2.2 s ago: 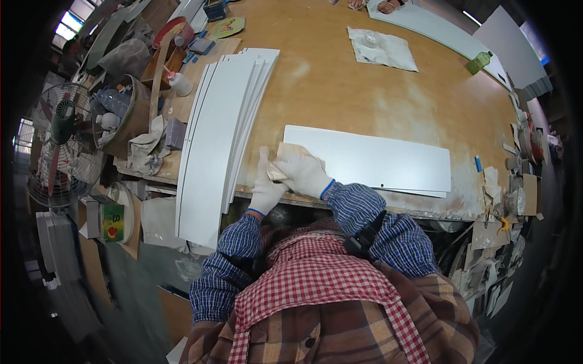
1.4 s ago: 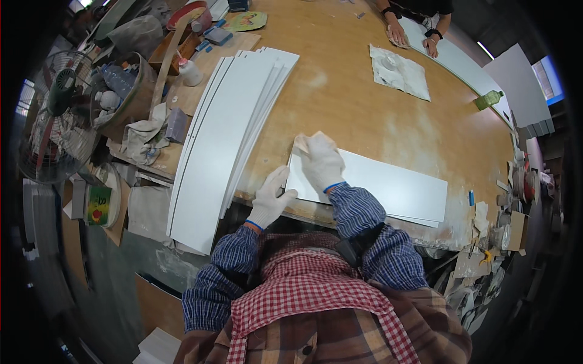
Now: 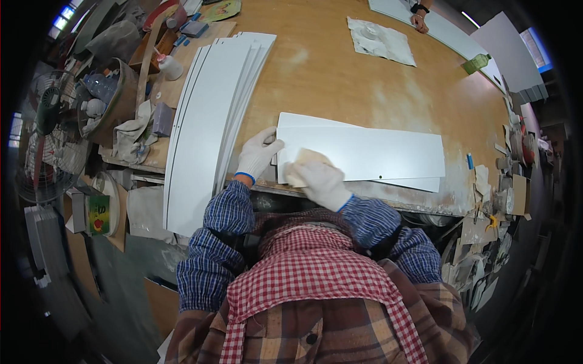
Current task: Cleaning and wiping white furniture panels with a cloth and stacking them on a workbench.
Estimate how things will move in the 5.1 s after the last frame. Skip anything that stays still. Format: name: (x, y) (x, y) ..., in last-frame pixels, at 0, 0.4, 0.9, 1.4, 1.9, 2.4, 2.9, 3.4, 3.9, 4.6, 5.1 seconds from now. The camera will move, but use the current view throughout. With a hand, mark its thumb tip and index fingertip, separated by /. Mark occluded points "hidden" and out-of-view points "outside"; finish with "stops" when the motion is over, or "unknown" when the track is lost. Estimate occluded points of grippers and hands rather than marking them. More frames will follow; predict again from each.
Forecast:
beige wiping cloth: (306, 165) (318, 145) (431, 158) (430, 143) (433, 211) (424, 194) (357, 148) (349, 154) (340, 123) (410, 153) (345, 163)
white grooved furniture panel: (363, 154) (363, 155) (356, 153) (378, 153) (367, 164) (374, 149) (381, 164) (380, 168) (369, 168) (362, 162) (364, 162)
left hand: (283, 142)/(275, 130) (271, 142)/(267, 125) (275, 140)/(275, 119) (345, 163)/(347, 134) (315, 195)/(334, 172) (322, 125)/(328, 118) (324, 144)/(332, 131) (321, 146)/(329, 130) (287, 139)/(281, 120) (255, 162)/(272, 165) (278, 152)/(273, 146)
right hand: (306, 178)/(299, 168) (327, 152)/(324, 146) (429, 153)/(431, 153) (429, 145)/(433, 141) (441, 208)/(443, 212) (433, 199)/(439, 196) (368, 154)/(370, 147) (368, 158)/(369, 152) (344, 132)/(346, 123) (399, 147)/(404, 153) (332, 182)/(324, 172)

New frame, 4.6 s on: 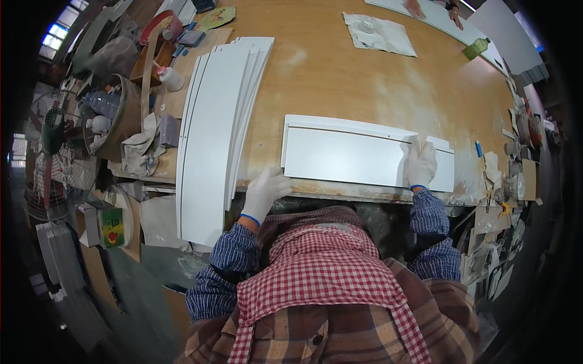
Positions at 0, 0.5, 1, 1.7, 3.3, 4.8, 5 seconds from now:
beige wiping cloth: (417, 144) (351, 161) (308, 164) (310, 168) (463, 136) stops
white grooved furniture panel: (369, 157) (371, 157) (371, 153) (366, 153) (353, 168) (361, 165) (361, 164)
left hand: (263, 167)/(280, 168) (285, 155)/(279, 149) (317, 135)/(322, 120) (322, 134)/(325, 123) (267, 138)/(268, 129) (286, 152)/(289, 167) (289, 150)/(291, 167)
right hand: (404, 139)/(410, 144) (341, 180)/(332, 170) (316, 180)/(297, 171) (319, 180)/(299, 174) (490, 187)/(496, 185) (305, 186)/(293, 182) (307, 185)/(294, 182)

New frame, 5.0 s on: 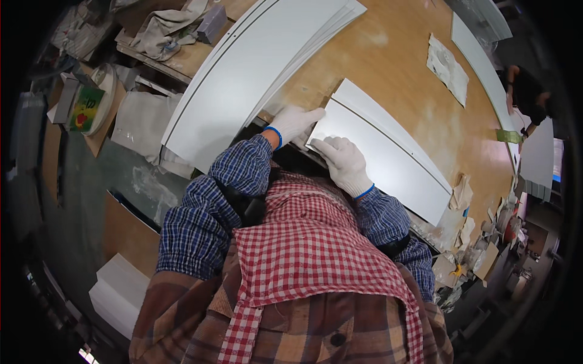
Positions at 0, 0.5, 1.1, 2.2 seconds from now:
small dark scraper blade: (312, 147) (314, 155) (336, 103) (313, 146)
left hand: (326, 111)/(313, 128) (327, 114)/(314, 130) (310, 99)/(310, 129) (301, 103)/(304, 120)
right hand: (325, 155)/(315, 144) (325, 161)/(314, 153) (339, 112)/(342, 105) (316, 158)/(318, 148)

